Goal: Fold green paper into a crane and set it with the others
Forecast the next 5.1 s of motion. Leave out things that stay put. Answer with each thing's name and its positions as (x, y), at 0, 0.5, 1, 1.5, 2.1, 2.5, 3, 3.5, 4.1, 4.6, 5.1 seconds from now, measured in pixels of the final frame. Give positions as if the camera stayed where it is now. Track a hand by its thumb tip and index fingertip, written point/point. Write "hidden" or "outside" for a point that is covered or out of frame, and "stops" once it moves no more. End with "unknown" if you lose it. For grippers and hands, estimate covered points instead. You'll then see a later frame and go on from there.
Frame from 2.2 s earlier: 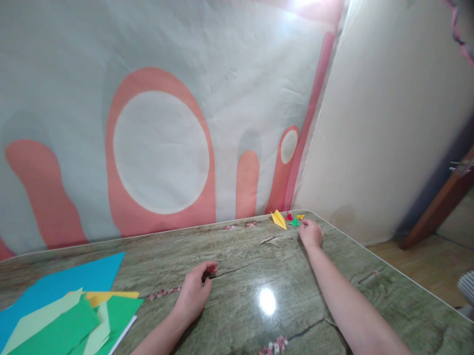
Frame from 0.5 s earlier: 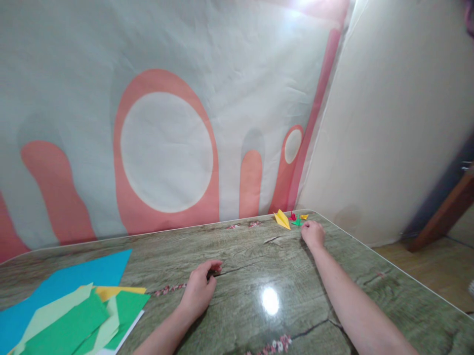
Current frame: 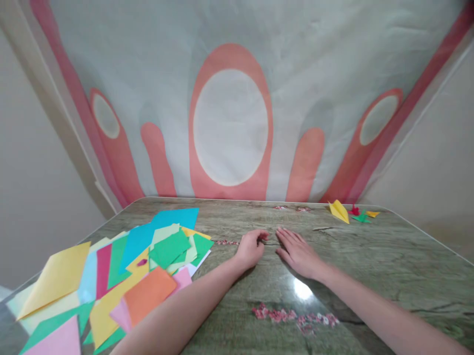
light green paper square: (190, 252) (190, 252) (190, 252) (195, 246) (202, 237) (261, 265) (266, 264) stops
left hand: (259, 246)/(269, 237) (255, 253)/(260, 243) unknown
right hand: (279, 251)/(277, 233) (269, 286)/(262, 258) unknown

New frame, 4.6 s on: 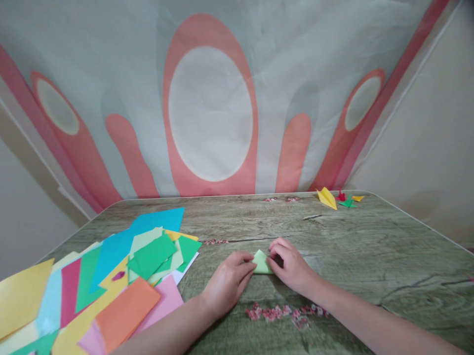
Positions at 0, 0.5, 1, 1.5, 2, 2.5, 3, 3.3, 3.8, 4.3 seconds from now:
light green paper square: (261, 262) (260, 263) (259, 263) (258, 259) (259, 257) (259, 259) (257, 258) (256, 258) (258, 255) (263, 249)
left hand: (251, 272)/(261, 269) (253, 274)/(262, 270) (252, 274)/(261, 271) (251, 274)/(262, 267) (248, 276)/(262, 266) (250, 275)/(262, 270) (247, 269)/(255, 263) (247, 269)/(257, 266) (249, 267)/(259, 266) (258, 259)/(264, 256)
right hand: (271, 259)/(273, 262) (269, 259)/(265, 257) (267, 275)/(258, 268) (267, 270)/(259, 265) (268, 270)/(260, 264) (268, 270)/(263, 266) (270, 268)/(262, 263) (269, 267)/(262, 261) (269, 256)/(263, 252) (271, 245)/(266, 246)

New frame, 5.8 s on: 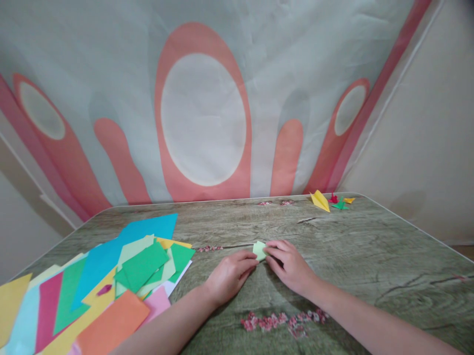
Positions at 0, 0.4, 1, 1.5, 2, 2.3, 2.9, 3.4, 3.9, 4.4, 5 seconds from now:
left hand: (254, 268)/(263, 266) (253, 266)/(263, 262) (252, 264)/(262, 260) (252, 263)/(261, 260) (252, 263)/(261, 259) (253, 263)/(261, 259) (252, 262)/(261, 259) (252, 261)/(260, 257) (258, 271)/(263, 261) (259, 272)/(264, 260) (265, 281)/(264, 260)
right hand: (270, 257)/(262, 252) (265, 262)/(257, 253) (268, 260)/(258, 254) (270, 258)/(258, 252) (270, 258)/(259, 252) (269, 258)/(259, 252) (270, 258)/(259, 251) (270, 258)/(260, 250) (269, 257)/(260, 251) (268, 258)/(261, 250) (266, 273)/(261, 257)

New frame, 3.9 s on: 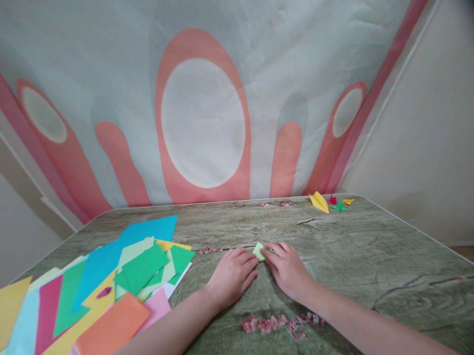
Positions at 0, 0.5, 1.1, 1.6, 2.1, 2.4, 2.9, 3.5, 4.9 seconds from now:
left hand: (258, 273)/(263, 262) (258, 273)/(264, 262) (265, 283)/(263, 262) (266, 287)/(263, 262) (266, 284)/(269, 262) (264, 280)/(264, 266) (253, 282)/(248, 273) (252, 278)/(251, 271) (246, 265)/(249, 265)
right hand: (269, 259)/(260, 252) (268, 260)/(261, 251) (265, 275)/(261, 259) (276, 276)/(283, 265) (275, 265)/(267, 258) (273, 267)/(267, 261) (278, 266)/(273, 267) (283, 259)/(283, 267) (270, 261)/(267, 254)

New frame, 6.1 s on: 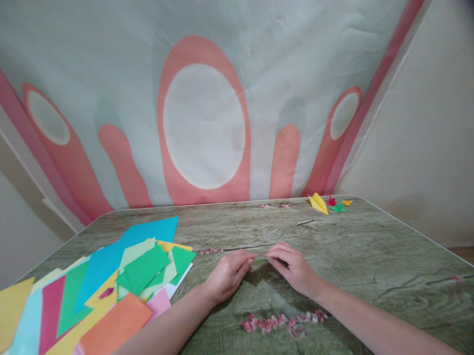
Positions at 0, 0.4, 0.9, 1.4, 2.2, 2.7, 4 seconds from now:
light green paper square: (260, 260) (260, 260) (257, 257) (255, 256) (257, 252) stops
left hand: (252, 263)/(260, 259) (253, 265)/(260, 260) (247, 264)/(252, 244) (246, 261)/(257, 248) (250, 263)/(256, 254) (249, 260)/(252, 263) (254, 269)/(259, 253)
right hand: (271, 260)/(265, 261) (272, 260)/(265, 260) (272, 264)/(262, 251) (269, 266)/(262, 267) (268, 261)/(263, 262) (272, 258)/(270, 262) (266, 251)/(270, 258)

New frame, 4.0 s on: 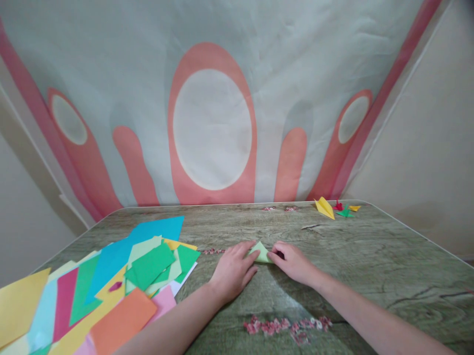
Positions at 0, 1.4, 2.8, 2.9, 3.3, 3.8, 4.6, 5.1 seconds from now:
left hand: (257, 271)/(263, 256) (255, 263)/(262, 258) (250, 260)/(256, 257) (249, 261)/(256, 258) (251, 263)/(255, 261) (251, 259)/(257, 258) stops
right hand: (270, 254)/(274, 261) (269, 252)/(270, 257) (270, 253)/(268, 256) (270, 253)/(268, 256) (269, 253)/(266, 257) (269, 252)/(267, 256) (269, 252)/(266, 256) (267, 256)/(261, 253)

